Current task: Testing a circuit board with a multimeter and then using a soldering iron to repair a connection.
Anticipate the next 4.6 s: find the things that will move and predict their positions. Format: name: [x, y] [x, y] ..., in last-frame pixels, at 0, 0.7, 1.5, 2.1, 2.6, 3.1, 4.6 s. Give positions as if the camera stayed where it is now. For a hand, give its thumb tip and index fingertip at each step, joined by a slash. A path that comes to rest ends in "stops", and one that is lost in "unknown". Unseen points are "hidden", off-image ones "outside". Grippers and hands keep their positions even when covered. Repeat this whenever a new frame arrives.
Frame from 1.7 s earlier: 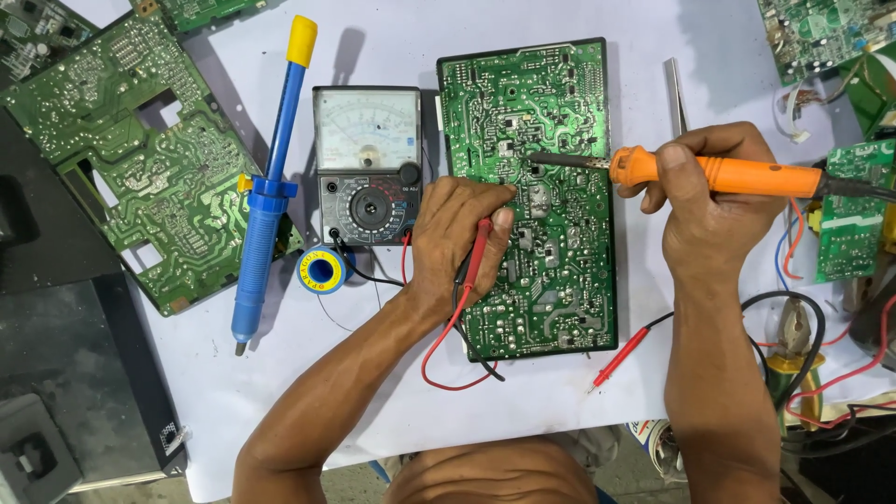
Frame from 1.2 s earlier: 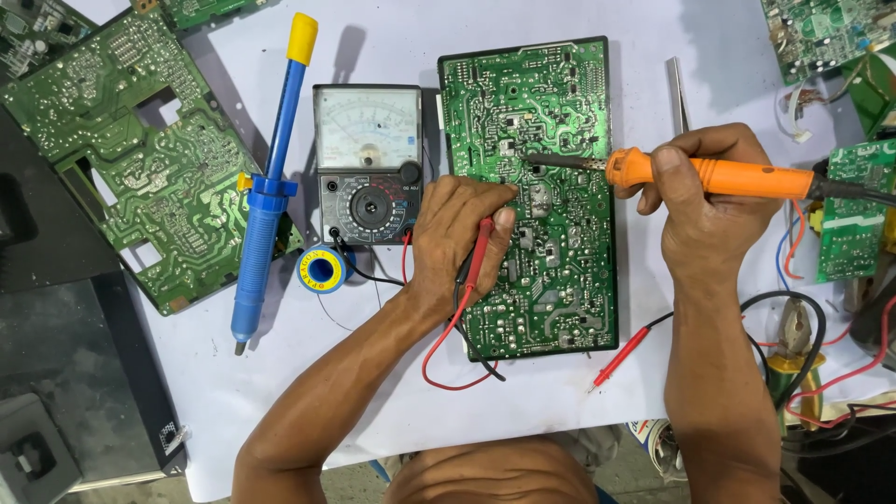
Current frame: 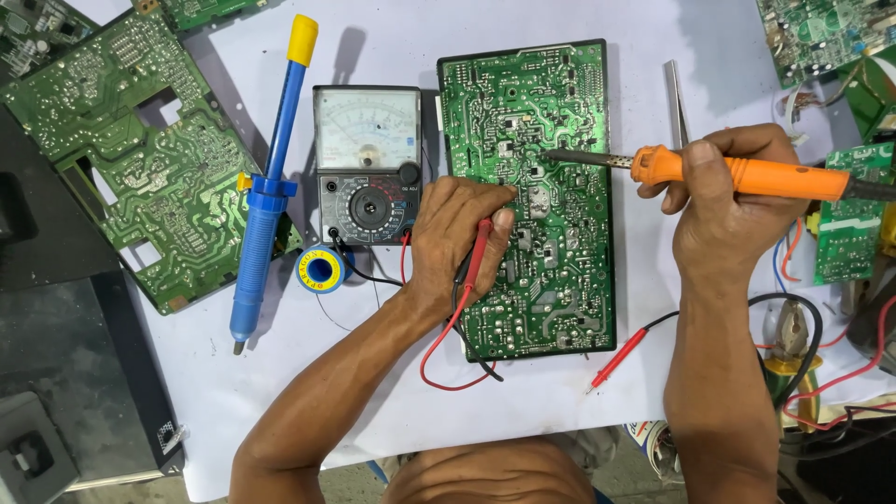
orange soldering iron: [731, 175] [705, 191] [733, 172] [728, 176] [727, 177] [724, 166] [731, 178]
right hand: [699, 142]/[705, 158] [663, 162]/[680, 163] [691, 138]/[700, 155] [687, 142]/[699, 160] [687, 145]/[697, 161] [677, 142]/[688, 151] [684, 147]/[700, 160]

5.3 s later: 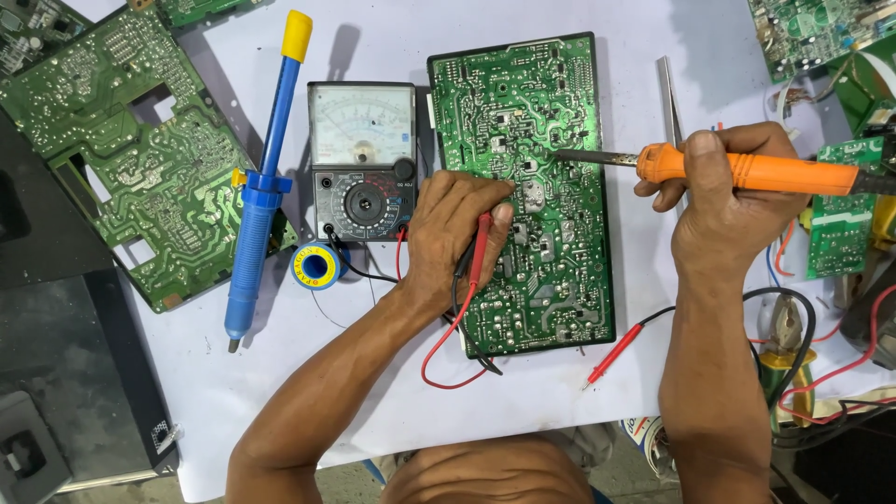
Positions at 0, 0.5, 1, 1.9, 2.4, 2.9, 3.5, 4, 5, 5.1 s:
orange soldering iron: [736, 171] [732, 170] [730, 168] [705, 185] outside outside hidden hidden hidden hidden
red multimeter probe: [479, 248] [480, 246] [479, 247] [483, 246] [481, 251] [476, 249] [481, 244] [559, 229] [626, 159] [626, 161]
black multimeter probe: [465, 259] [465, 259] [465, 258] [467, 256] hidden hidden hidden [515, 251] [533, 177] [532, 178]
left hand: [509, 207]/[512, 192] [507, 207]/[512, 191] [510, 207]/[512, 190] [512, 207]/[512, 190] [513, 210]/[516, 191] [509, 205]/[519, 189] [512, 202]/[515, 186] [517, 229]/[518, 197] [570, 158]/[566, 135] [569, 156]/[567, 133]
right hand: [702, 133]/[709, 160] [693, 135]/[704, 158] [694, 136]/[707, 154] [656, 154]/[672, 160] outside outside outside [537, 219]/[522, 193] [598, 141]/[605, 134] [596, 143]/[603, 136]

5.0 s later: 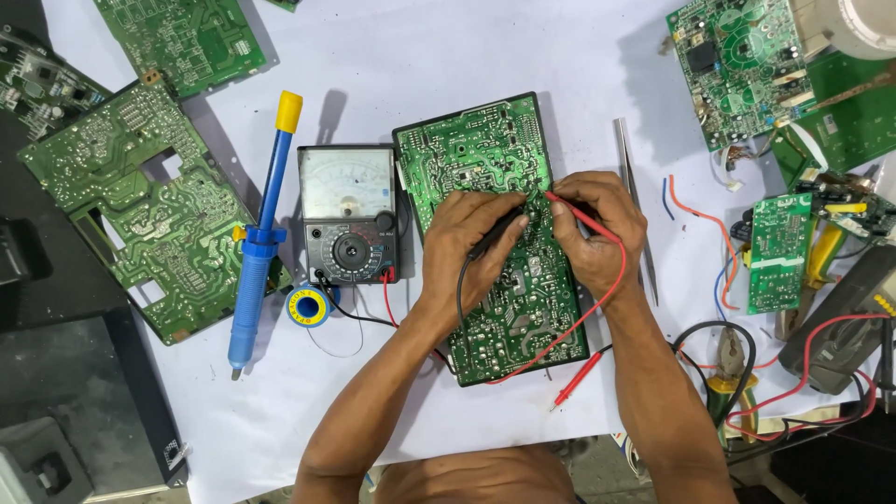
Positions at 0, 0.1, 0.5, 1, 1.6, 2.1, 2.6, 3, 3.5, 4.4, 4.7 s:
left hand: [527, 215]/[523, 195] [527, 213]/[524, 193] [526, 213]/[524, 193] [523, 211]/[521, 191] [519, 212]/[518, 194] [514, 210]/[512, 192] [511, 210]/[510, 191] [511, 210]/[509, 194] [508, 208]/[506, 195] [514, 209]/[511, 193] [517, 209]/[514, 193]

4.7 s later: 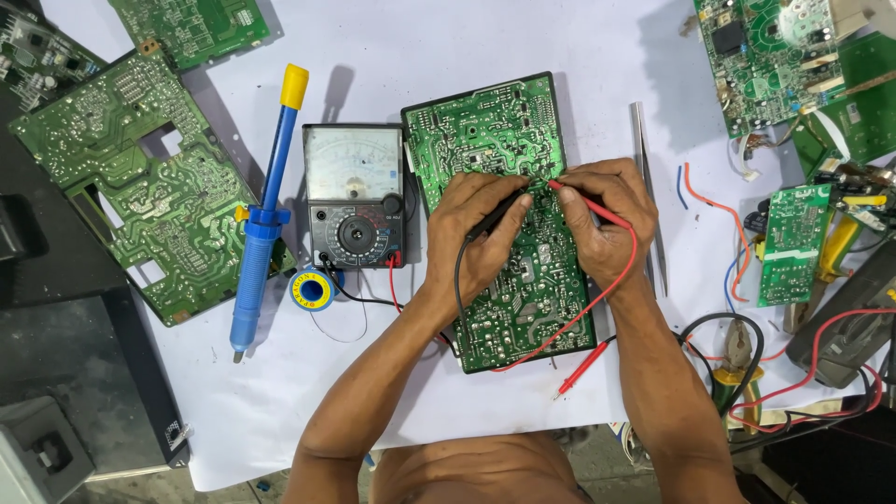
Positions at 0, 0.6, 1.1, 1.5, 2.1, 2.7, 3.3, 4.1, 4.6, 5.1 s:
black multimeter probe: [494, 214] [500, 216] [505, 217] [507, 218] [503, 212] [502, 214] [491, 215] [483, 211] [478, 206] [482, 212]
left hand: [531, 194]/[528, 177] [532, 193]/[531, 176] [536, 196]/[536, 176] [537, 198]/[539, 178] [531, 190]/[531, 169] [531, 191]/[531, 170] [523, 193]/[521, 175] [514, 191]/[515, 171] [513, 187]/[515, 167] [520, 199]/[519, 185]
right hand: [564, 186]/[565, 181] [566, 183]/[567, 180] [572, 181]/[572, 180] [575, 180]/[575, 179] [564, 179]/[569, 172] [564, 180]/[568, 174] [550, 194]/[554, 181] [547, 188]/[550, 174] [546, 189]/[551, 171] [550, 201]/[553, 192]

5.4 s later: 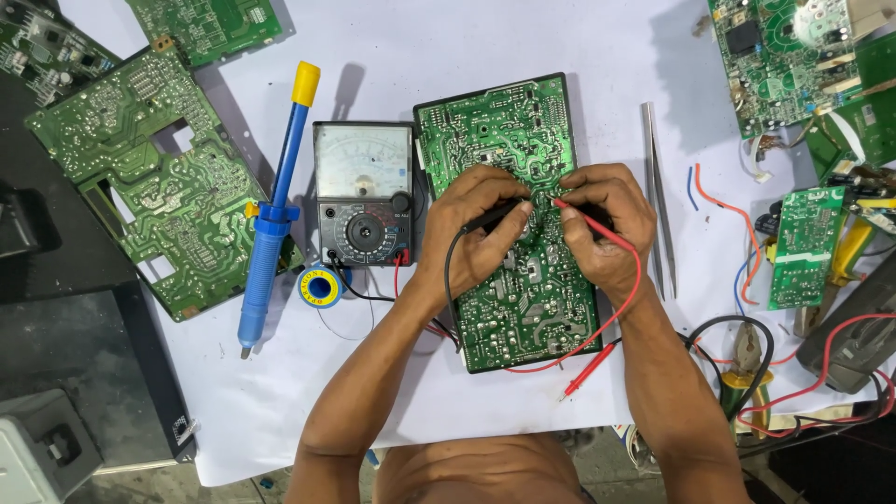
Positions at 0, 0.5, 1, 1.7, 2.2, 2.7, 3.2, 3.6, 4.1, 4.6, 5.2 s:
red multimeter probe: [591, 221] [587, 222] [591, 220] [599, 222] [609, 214] [608, 213] [618, 216] [606, 221] [620, 218] [624, 219] [614, 223]
black multimeter probe: [491, 214] [491, 217] [494, 218] [496, 223] [490, 219] [508, 222] [504, 225] [499, 221] [503, 225] stops
left hand: [527, 202]/[529, 194] [530, 204]/[532, 195] [530, 204]/[531, 192] [535, 218]/[537, 208] [532, 212]/[534, 198] [544, 212]/[546, 194] [542, 220]/[544, 205] [537, 217]/[540, 203] [540, 222]/[541, 209] stops
right hand: [564, 204]/[566, 202] [563, 206]/[564, 205] [565, 202]/[566, 200] [573, 211]/[575, 212] [579, 206]/[578, 203] [580, 203]/[580, 202] [590, 210]/[588, 203] [579, 222]/[577, 214] [591, 216]/[591, 209] [595, 218]/[596, 213] [587, 224]/[587, 219]

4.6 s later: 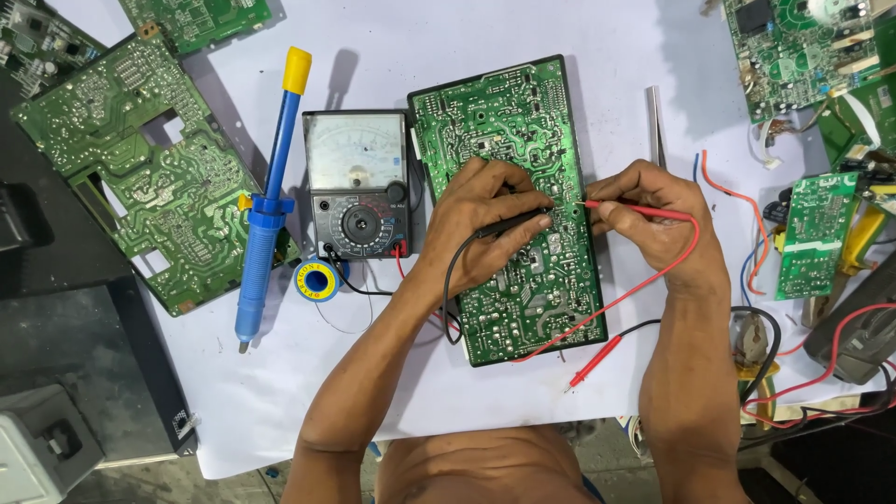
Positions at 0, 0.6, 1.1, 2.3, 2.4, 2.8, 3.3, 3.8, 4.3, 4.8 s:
red multimeter probe: [630, 209] [620, 212] [621, 217] [615, 217] [614, 217] [615, 219] [612, 215] [613, 215] [613, 214] [604, 213]
black multimeter probe: [511, 221] [504, 220] [501, 223] [501, 222] [501, 222] [501, 222] [501, 221] [501, 220] [496, 219] [488, 212]
right hand: [601, 207]/[602, 202] [592, 214]/[592, 209] [591, 218]/[590, 214] [582, 222]/[580, 214] [580, 221]/[578, 214] [582, 222]/[578, 213] [583, 217]/[579, 210] [584, 217]/[580, 212] [584, 218]/[578, 210] [568, 218]/[567, 206]

